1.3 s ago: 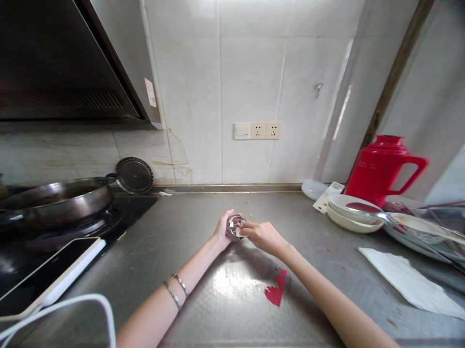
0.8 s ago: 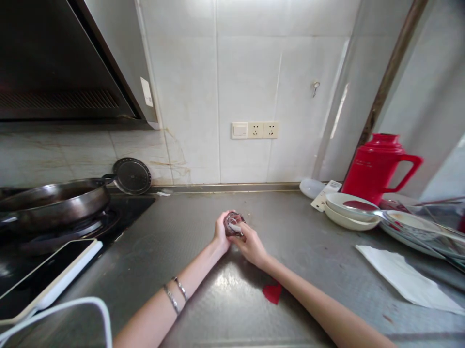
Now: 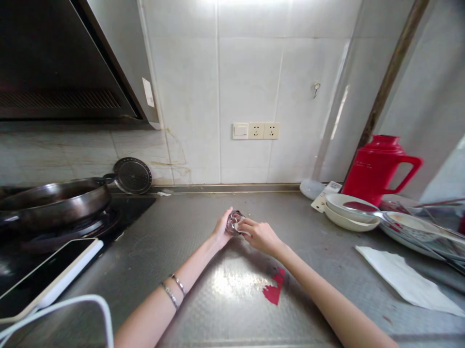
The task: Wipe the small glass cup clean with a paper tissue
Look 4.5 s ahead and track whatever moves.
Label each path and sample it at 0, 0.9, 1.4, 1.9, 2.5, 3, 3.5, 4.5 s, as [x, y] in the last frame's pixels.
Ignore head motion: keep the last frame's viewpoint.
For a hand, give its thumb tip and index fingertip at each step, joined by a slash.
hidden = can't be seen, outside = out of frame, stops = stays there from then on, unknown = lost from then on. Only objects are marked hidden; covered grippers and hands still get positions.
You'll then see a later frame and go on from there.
small white paper tissue: [237, 227] [238, 229] [241, 224] [236, 228] [238, 225] [236, 232] [238, 227] [250, 211]
left hand: [232, 208]/[238, 216] [230, 207]/[240, 216] [233, 206]/[235, 212] [228, 206]/[238, 216] [227, 208]/[235, 215] [225, 209]/[237, 219] [226, 209]/[233, 215] [227, 217]/[238, 220]
right hand: [245, 234]/[236, 233] [246, 232]/[240, 234] [232, 233]/[232, 227] [246, 234]/[237, 235] [231, 231]/[230, 226] [244, 236]/[236, 235] [238, 237]/[234, 238] [252, 212]/[249, 212]

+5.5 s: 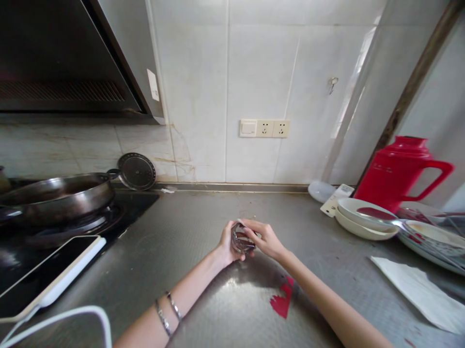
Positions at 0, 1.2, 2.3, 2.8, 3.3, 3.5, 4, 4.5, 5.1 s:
small glass cup: [242, 239] [246, 238] [232, 226] [231, 227] [234, 227] [235, 227] [245, 233] [250, 240] [248, 240]
small white paper tissue: [242, 225] [246, 223] [248, 227] [247, 232] [239, 241] [237, 247] [241, 242] [247, 229] [254, 227]
left hand: [238, 221]/[252, 232] [236, 223]/[255, 231] [225, 218]/[239, 219] [225, 221]/[236, 221] unknown
right hand: [246, 230]/[237, 224] [251, 223]/[245, 225] [249, 231]/[240, 222] [251, 233]/[239, 227] [250, 243]/[232, 236] [246, 246]/[228, 239] [243, 246]/[232, 237] [252, 234]/[241, 228] [248, 227]/[242, 228]

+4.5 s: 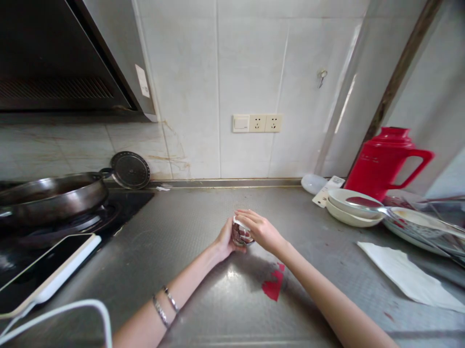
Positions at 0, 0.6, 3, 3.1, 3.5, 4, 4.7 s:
small glass cup: [243, 232] [241, 232] hidden [241, 233] [241, 230] [233, 226] [231, 223]
small white paper tissue: [239, 221] [246, 219] [236, 217] [237, 216] [244, 217] [241, 216] [228, 228]
right hand: [245, 226]/[233, 220] [240, 219]/[235, 220] [241, 228]/[231, 220] [243, 225]/[233, 219] [245, 218]/[238, 218] [244, 221]/[238, 219] [233, 241]/[222, 232]

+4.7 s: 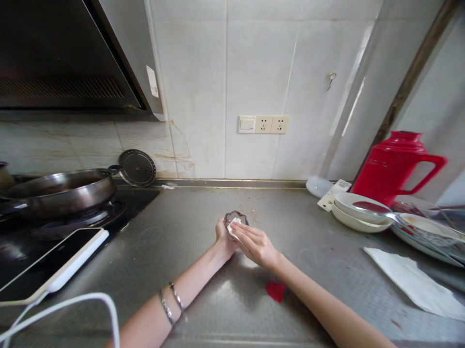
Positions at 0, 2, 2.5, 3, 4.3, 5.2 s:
small glass cup: [235, 223] [232, 220] [236, 223] [238, 226] [246, 218] [237, 217]
small white paper tissue: [234, 227] [231, 223] [255, 212] [256, 229] [258, 218] [260, 221]
left hand: [232, 217]/[233, 221] [228, 215]/[234, 215] [230, 213]/[243, 216] [234, 212]/[248, 222] [252, 236]/[238, 206] [245, 230]/[234, 206]
right hand: [238, 240]/[228, 231] [236, 235]/[226, 228] [261, 206]/[256, 205] [247, 216]/[247, 232] [249, 214]/[253, 218] [256, 208]/[249, 213]

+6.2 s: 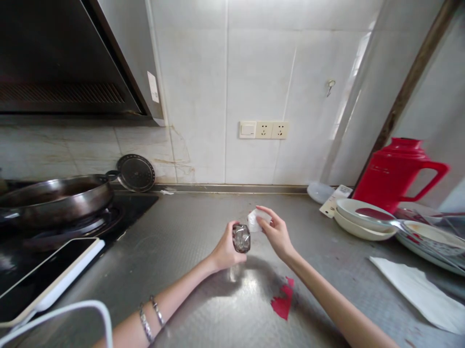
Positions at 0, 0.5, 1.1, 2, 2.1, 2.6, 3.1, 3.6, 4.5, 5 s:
small white paper tissue: [256, 220] [255, 222] [253, 226] [241, 224] stops
right hand: [258, 218]/[255, 208] [261, 218]/[255, 214] [258, 220]/[249, 217] [240, 237]/[239, 223] [241, 235]/[239, 224] [245, 230]/[242, 224] [249, 237]/[238, 233] [250, 235]/[240, 231] [249, 237]/[237, 232] [250, 233]/[241, 229]

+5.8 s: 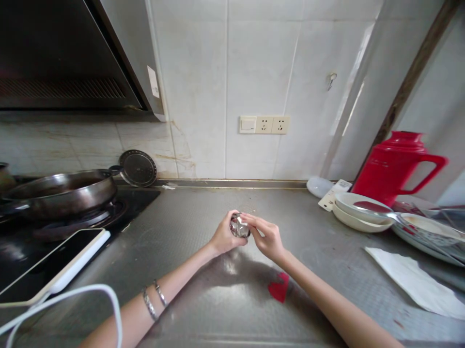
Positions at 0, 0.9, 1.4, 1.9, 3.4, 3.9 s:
right hand: [249, 226]/[240, 222] [251, 221]/[243, 216] [250, 215]/[245, 214] [249, 225]/[241, 220] [251, 222]/[243, 218] [250, 227]/[240, 222]

